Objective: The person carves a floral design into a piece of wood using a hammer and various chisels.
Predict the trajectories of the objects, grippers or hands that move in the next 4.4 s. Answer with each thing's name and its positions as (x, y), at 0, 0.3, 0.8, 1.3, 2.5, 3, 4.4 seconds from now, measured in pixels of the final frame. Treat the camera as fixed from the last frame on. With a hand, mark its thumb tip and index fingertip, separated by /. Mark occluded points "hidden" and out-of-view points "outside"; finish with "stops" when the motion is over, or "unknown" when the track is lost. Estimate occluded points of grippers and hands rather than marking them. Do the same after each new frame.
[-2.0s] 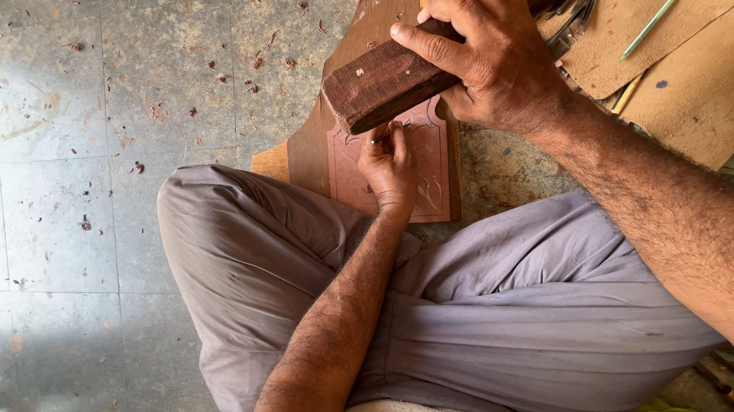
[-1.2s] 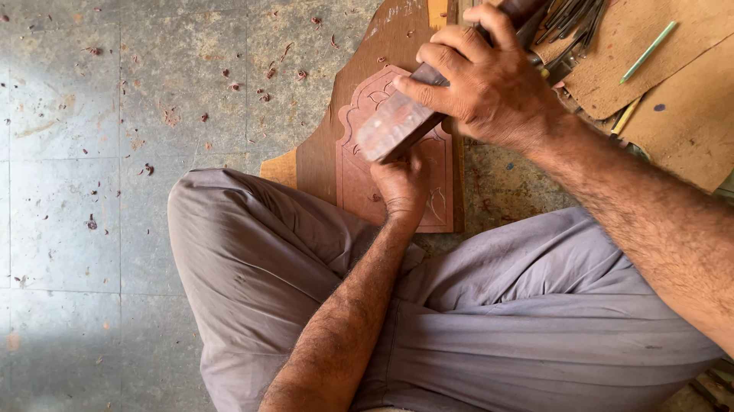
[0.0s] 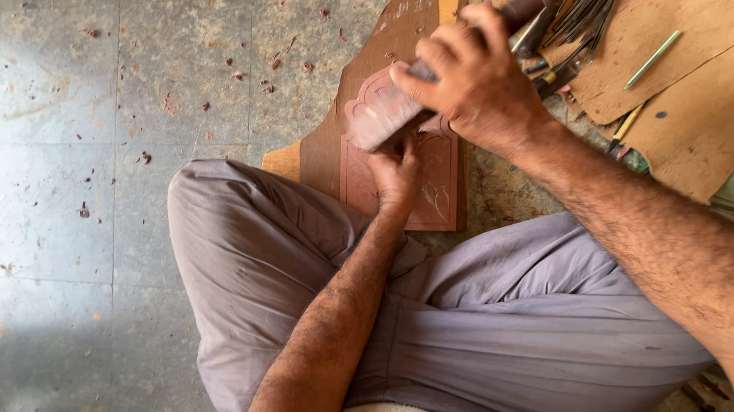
dark wooden mallet: (442, 73) (447, 76) (444, 67) (449, 65) (464, 55) (471, 55) (480, 52)
thin metal chisel: hidden hidden hidden hidden (412, 124) (414, 120) (421, 112)
left hand: (410, 134)/(406, 123) (412, 135)/(409, 124) (417, 127)/(417, 124) (419, 127)/(420, 120) (427, 123)/(431, 116) (430, 121)/(431, 116) (440, 120)/(443, 115)
right hand: (432, 82)/(409, 69) (437, 86)/(414, 77) (441, 78)/(417, 62) (445, 74)/(420, 56) (460, 66)/(437, 46) (469, 71)/(441, 42) (473, 75)/(463, 26)

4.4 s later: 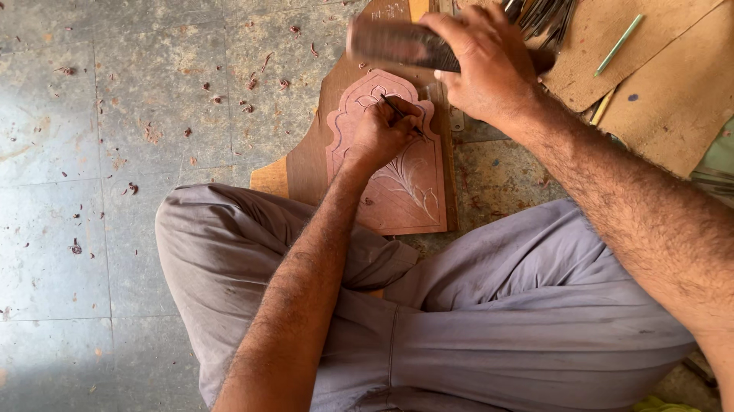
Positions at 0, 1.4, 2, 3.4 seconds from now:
dark wooden mallet: (445, 50) (487, 57) (486, 59) (517, 81)
thin metal chisel: (398, 113) (414, 114) (420, 114) (428, 244)
left hand: (417, 119)/(420, 115) (425, 126)/(427, 123) (428, 126)/(432, 127) (425, 249)/(421, 250)
right hand: (441, 73)/(425, 27) (474, 66)/(457, 35) (477, 85)/(475, 28) (502, 109)/(510, 60)

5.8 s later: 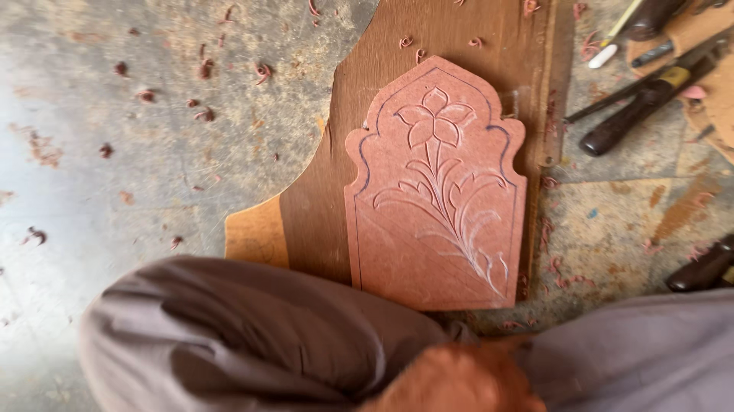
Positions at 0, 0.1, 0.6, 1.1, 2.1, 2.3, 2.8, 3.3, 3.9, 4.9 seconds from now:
dark wooden mallet: hidden hidden outside outside (643, 186) (638, 193) (643, 198) (700, 216) (650, 229) (656, 170)
thin metal chisel: hidden hidden hidden (337, 178) (427, 203) (428, 208) (436, 209) (437, 218) (447, 217) (459, 197)
left hand: (531, 390)/(507, 382) (528, 386)/(504, 380) (432, 257)/(422, 255) (345, 193)/(342, 201) (444, 211)/(439, 202) (447, 214)/(445, 206) (447, 221)/(448, 212) (452, 227)/(449, 219) (469, 234)/(465, 227) (463, 211)/(463, 203)
right hand: (682, 73)/(706, 62) (689, 71)/(712, 63) outside (694, 215)/outside (619, 224)/(657, 154) (611, 226)/(649, 158) (612, 230)/(649, 148) (616, 223)/(703, 172) (606, 236)/(624, 207) (605, 193)/(604, 123)

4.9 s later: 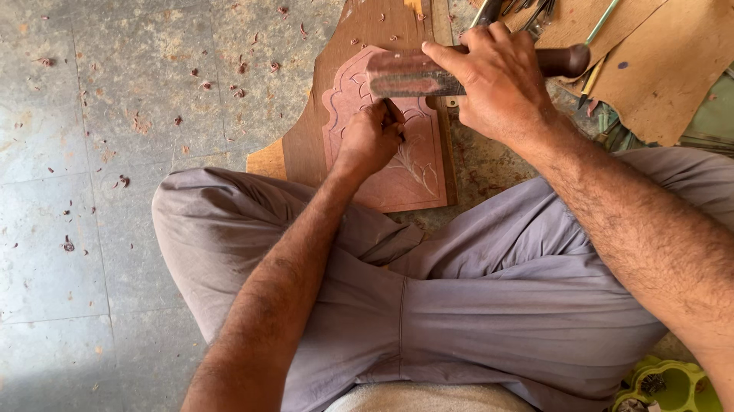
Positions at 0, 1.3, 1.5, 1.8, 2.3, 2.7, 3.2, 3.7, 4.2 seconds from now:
dark wooden mallet: (470, 69) (470, 65) (469, 67) (474, 71) (475, 77) (466, 71) (453, 83) (456, 76) (458, 71)
thin metal chisel: (393, 118) (399, 101) (399, 102) (403, 93) (402, 105) (400, 110) (400, 110) (399, 107) (396, 106)
left hand: (397, 127)/(397, 121) (401, 122)/(399, 114) (402, 122)/(402, 115) (405, 106)/(407, 100) (392, 114)/(400, 110) (393, 122)/(396, 122) stops
right hand: (458, 91)/(434, 46) (453, 96)/(459, 42) (454, 97)/(456, 49) (455, 102)/(460, 50) (454, 103)/(465, 49) (448, 101)/(465, 48) (437, 107)/(448, 52) (438, 103)/(451, 49) (437, 97)/(458, 37)

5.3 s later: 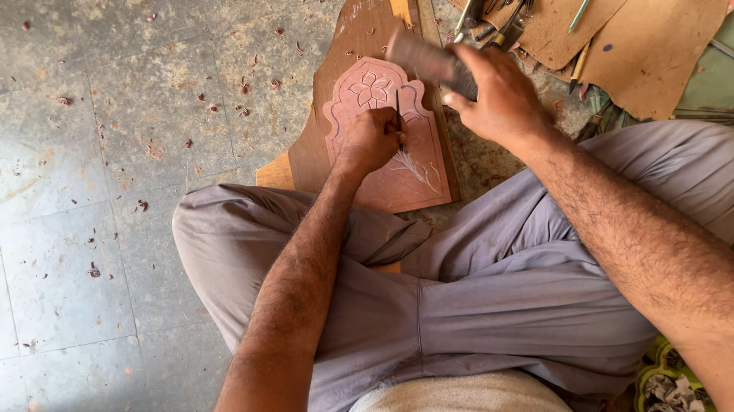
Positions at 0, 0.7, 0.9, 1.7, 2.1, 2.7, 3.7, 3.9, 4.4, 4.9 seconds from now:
dark wooden mallet: (461, 78) (466, 76) (471, 76) (465, 74) (471, 81) (471, 80) (477, 67) (515, 65) (494, 133) (494, 139)
thin metal chisel: (399, 119) (398, 120) (399, 125) (403, 125) (395, 147) (471, 186) (415, 110) (438, 107) (442, 111) (439, 101)
left hand: (401, 135)/(402, 133) (403, 136)/(403, 134) (404, 138)/(403, 135) (410, 140)/(409, 139) (402, 152)/(404, 153) (459, 193)/(455, 193) (411, 117)/(421, 107) (424, 112)/(436, 116) (421, 120)/(432, 124) (430, 111)/(429, 120)
right hand: (451, 103)/(449, 52) (454, 100)/(438, 53) (458, 102)/(441, 56) (456, 98)/(443, 50) (451, 109)/(442, 57) (455, 104)/(451, 53) (450, 87)/(464, 60) (472, 98)/(501, 68) (457, 150)/(494, 112) (456, 149)/(494, 114)

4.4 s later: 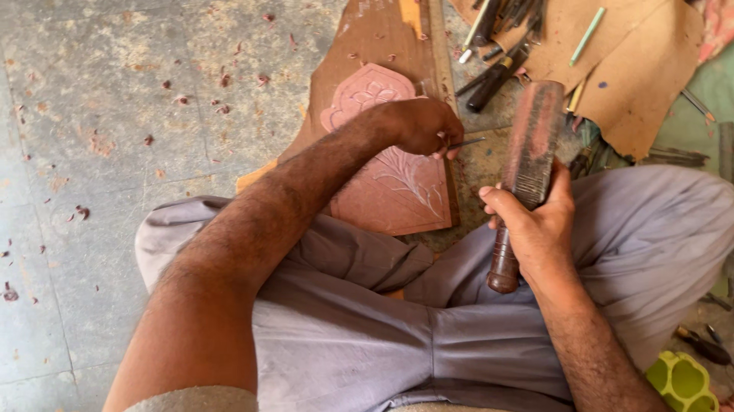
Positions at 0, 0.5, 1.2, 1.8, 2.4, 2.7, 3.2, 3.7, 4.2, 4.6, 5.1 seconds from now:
dark wooden mallet: (526, 177) (525, 183) (513, 185) (507, 187) (487, 200) (496, 192) (512, 179) (516, 156) (502, 132) (491, 127) (484, 115)
thin metal chisel: (461, 143) (459, 134) (446, 141) (453, 149) (444, 156) (450, 154) (448, 149) (450, 141) (443, 134) (439, 134) (430, 129)
left hand: (438, 149)/(448, 155) (449, 142)/(446, 151) (435, 142)/(445, 150) (437, 155)/(446, 161) (434, 162)/(438, 170) (435, 157)/(443, 167) (434, 152)/(441, 159) (435, 142)/(442, 153) (432, 139)/(437, 151) (424, 144)/(434, 147) (419, 140)/(423, 141)
right hand: (488, 190)/(525, 155) (486, 189)/(524, 157) (480, 190)/(509, 167) (471, 195)/(505, 163) (452, 205)/(510, 154) (459, 201)/(519, 149) (471, 191)/(531, 142) (477, 177)/(526, 120) (482, 160)/(517, 83) (481, 155)/(497, 80) (478, 148)/(493, 77)

